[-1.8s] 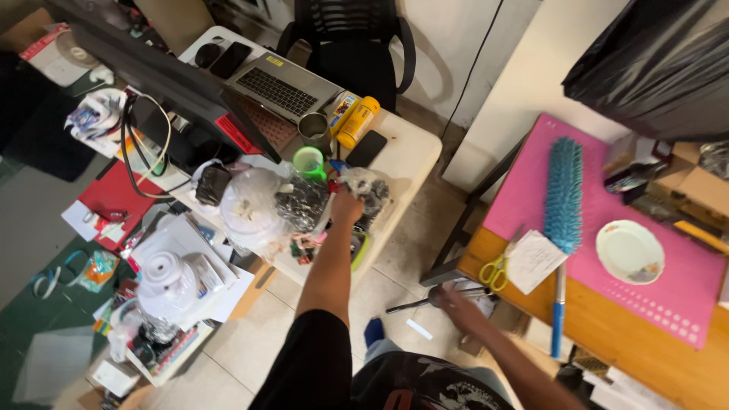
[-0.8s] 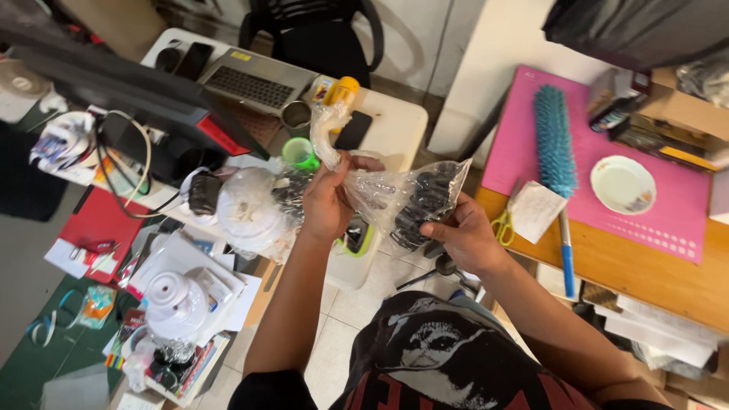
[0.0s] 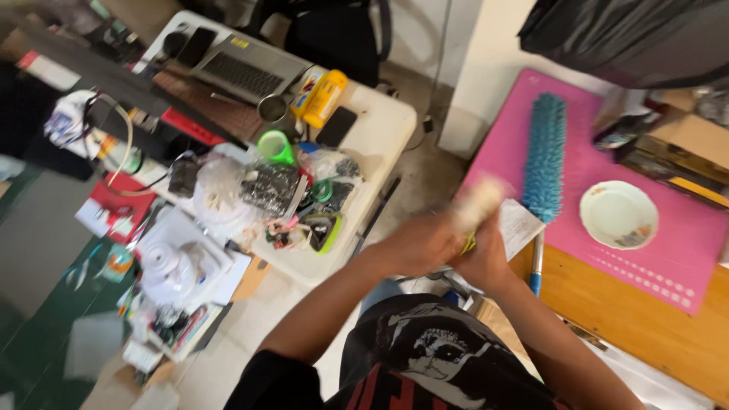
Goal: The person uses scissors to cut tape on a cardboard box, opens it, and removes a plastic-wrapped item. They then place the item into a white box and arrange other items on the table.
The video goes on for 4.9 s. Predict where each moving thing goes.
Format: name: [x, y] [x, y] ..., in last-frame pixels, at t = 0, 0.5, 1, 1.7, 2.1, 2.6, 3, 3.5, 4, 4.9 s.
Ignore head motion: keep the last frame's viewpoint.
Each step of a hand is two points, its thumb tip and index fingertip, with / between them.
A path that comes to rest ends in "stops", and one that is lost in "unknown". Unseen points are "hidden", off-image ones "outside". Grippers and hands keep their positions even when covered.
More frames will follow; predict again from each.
clear plastic bag of small black parts: [473, 211] [476, 237] [423, 216] [463, 228] [503, 223] [555, 202] [688, 175] [635, 256] [601, 228] [560, 196]
clear plastic parts bag: [333, 171] [332, 151] [386, 148] [445, 131] [486, 143] [537, 135] [600, 129] [544, 203] [558, 217] [558, 217]
left hand: [459, 241]/[458, 231] [345, 135]/[321, 154] [341, 104]/[358, 104] [387, 53]/[406, 60] [460, 80]/[462, 72] [549, 44]/outside [520, 122]/[511, 125] [519, 205]/[515, 204] [570, 214]/[574, 221] [492, 170]/[505, 186]
right hand: [449, 241]/[480, 198] [465, 222]/[462, 220] [417, 185]/[421, 180] [479, 180]/[475, 175] [508, 177]/[504, 168] [538, 160]/[540, 151] [614, 172]/[631, 169] [727, 229]/[694, 223] [616, 225]/[650, 206] [667, 195]/[667, 186]

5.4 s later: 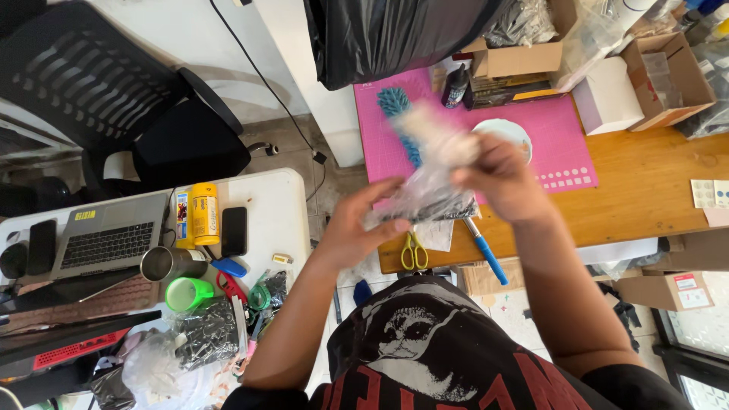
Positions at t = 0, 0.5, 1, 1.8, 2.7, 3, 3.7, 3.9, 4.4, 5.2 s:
clear plastic bag of small black parts: [431, 182] [409, 177] [414, 193] [386, 202] [437, 196] [455, 176] [419, 168] [419, 168] [432, 202] [457, 219]
clear plastic parts bag: [450, 208] [450, 208] [450, 208] [450, 208] [527, 180] [555, 210] [428, 198] [330, 186] [337, 199] [369, 200]
left hand: [398, 221]/[394, 194] [386, 173]/[387, 165] [411, 175]/[400, 157] [372, 242]/[386, 209] [403, 239]/[425, 188] [424, 232]/[432, 202] [405, 235]/[399, 208] [308, 226]/[309, 194] [325, 242]/[328, 217] [360, 231]/[364, 215]
right hand: [458, 172]/[453, 152] [453, 162]/[449, 151] [420, 184]/[423, 186] [430, 228]/[412, 215] [547, 191]/[544, 179] [562, 228]/[555, 206] [505, 179]/[487, 160] [487, 178]/[468, 171] [405, 197]/[398, 190] [443, 208]/[436, 206]

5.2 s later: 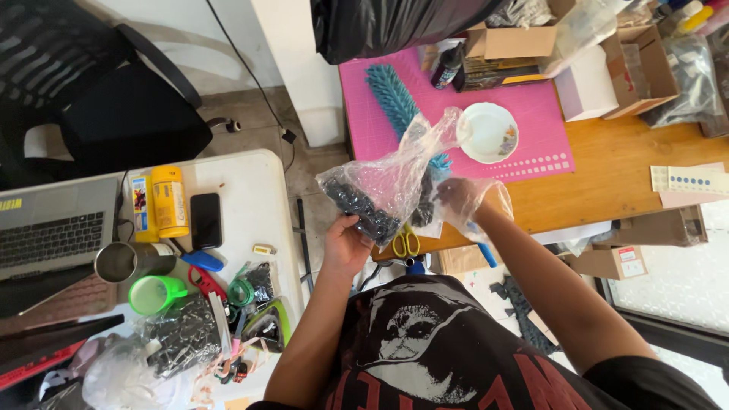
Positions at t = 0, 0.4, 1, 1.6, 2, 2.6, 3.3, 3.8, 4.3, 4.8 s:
clear plastic bag of small black parts: [453, 205] [467, 209] [477, 209] [477, 209] [474, 211] [448, 214] [439, 212] [446, 223] [455, 225] [449, 221]
clear plastic parts bag: [376, 188] [400, 194] [406, 178] [417, 185] [443, 189] [385, 196] [401, 163] [470, 175] [508, 182] [509, 174]
small black slotted part: hidden [481, 204] [523, 229] hidden hidden hidden hidden hidden hidden hidden
left hand: [354, 218]/[357, 201] [373, 217]/[381, 201] [375, 202]/[387, 185] [386, 207]/[392, 191] [410, 216]/[404, 187] [377, 196]/[365, 179] [382, 166]/[364, 148] [473, 181]/[436, 161] [508, 158]/[486, 158] [510, 154]/[490, 154]
right hand: [435, 192]/[427, 190] [477, 207]/[472, 204] [532, 240]/[543, 240] [488, 222]/[489, 199] [445, 221]/[439, 205] [453, 197]/[462, 192] [450, 203]/[452, 188] [438, 209]/[448, 174] [448, 219]/[461, 178] [454, 215]/[460, 182]

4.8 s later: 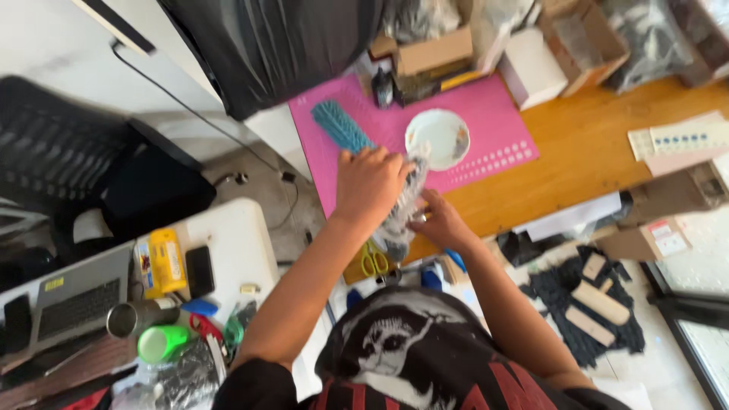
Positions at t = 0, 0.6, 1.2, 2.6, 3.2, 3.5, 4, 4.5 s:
clear plastic bag of small black parts: [394, 236] [389, 231] [389, 231] [389, 231] [389, 231] [394, 227] [425, 205] [340, 194]
clear plastic parts bag: [410, 184] [403, 190] [383, 191] [406, 197] [396, 191] [329, 154] [329, 180] [262, 330]
left hand: [411, 164]/[397, 168] [397, 206]/[390, 175] [365, 198]/[357, 186] [366, 203]/[364, 196] [351, 200]/[352, 192] [281, 172]/[282, 163] [316, 204]/[320, 202] [274, 364]/[274, 362]
right hand: [409, 228]/[411, 193] [427, 182]/[422, 180] [434, 176]/[431, 170] [420, 204]/[412, 185] [420, 221]/[433, 165] [415, 223]/[427, 205] [456, 184]/[444, 174] [362, 156]/[351, 154]

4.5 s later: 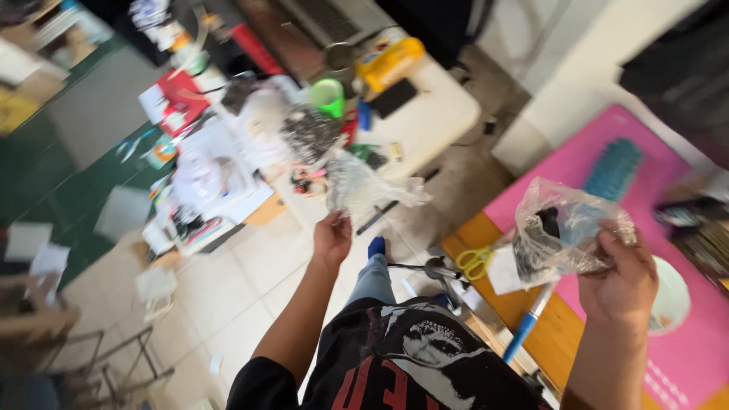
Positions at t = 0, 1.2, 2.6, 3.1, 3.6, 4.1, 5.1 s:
clear plastic bag of small black parts: [558, 233] [323, 187] [164, 323] [142, 302] [119, 271] [143, 261] [172, 258]
clear plastic parts bag: [364, 188] [336, 150] [327, 140] stops
small white box: hidden [146, 240] [146, 240] [146, 240] [146, 240] [146, 240] [168, 236]
black circuit board: hidden [143, 256] [143, 256] [143, 256] [143, 256] [143, 256] [163, 289]
left hand: [338, 209]/[339, 208] [315, 204]/[320, 175] [136, 325]/[144, 314] [103, 342]/[102, 339] [118, 289]/[116, 287] [154, 265]/[153, 262] [166, 289]/[163, 295]
right hand: [610, 241]/[609, 229] [366, 178]/[365, 173] [171, 310]/[164, 286] [140, 304]/[146, 300] [125, 273]/[127, 274] [151, 263]/[156, 257] [176, 254]/[193, 242]

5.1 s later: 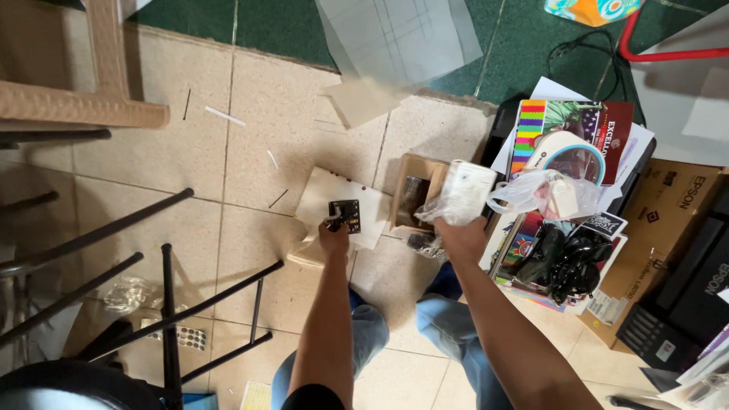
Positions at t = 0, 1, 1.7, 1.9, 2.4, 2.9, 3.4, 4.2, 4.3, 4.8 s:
clear plastic bag of small black parts: [433, 228] [532, 276] [529, 345] [557, 384] outside outside outside outside outside outside
small brown cardboard box: [419, 199] [424, 209] [464, 274] [546, 334] outside outside outside outside outside outside
small white box: [465, 191] [593, 263] [590, 249] [590, 249] [590, 249] [590, 249] [590, 249] hidden hidden hidden
left hand: [347, 217]/[329, 213] [418, 231]/[408, 225] [407, 292]/[403, 275] [444, 323]/[439, 303] unknown
right hand: [438, 220]/[472, 222] [539, 273]/[598, 284] [531, 344]/[539, 330] [556, 400]/[580, 343] outside outside outside outside outside outside

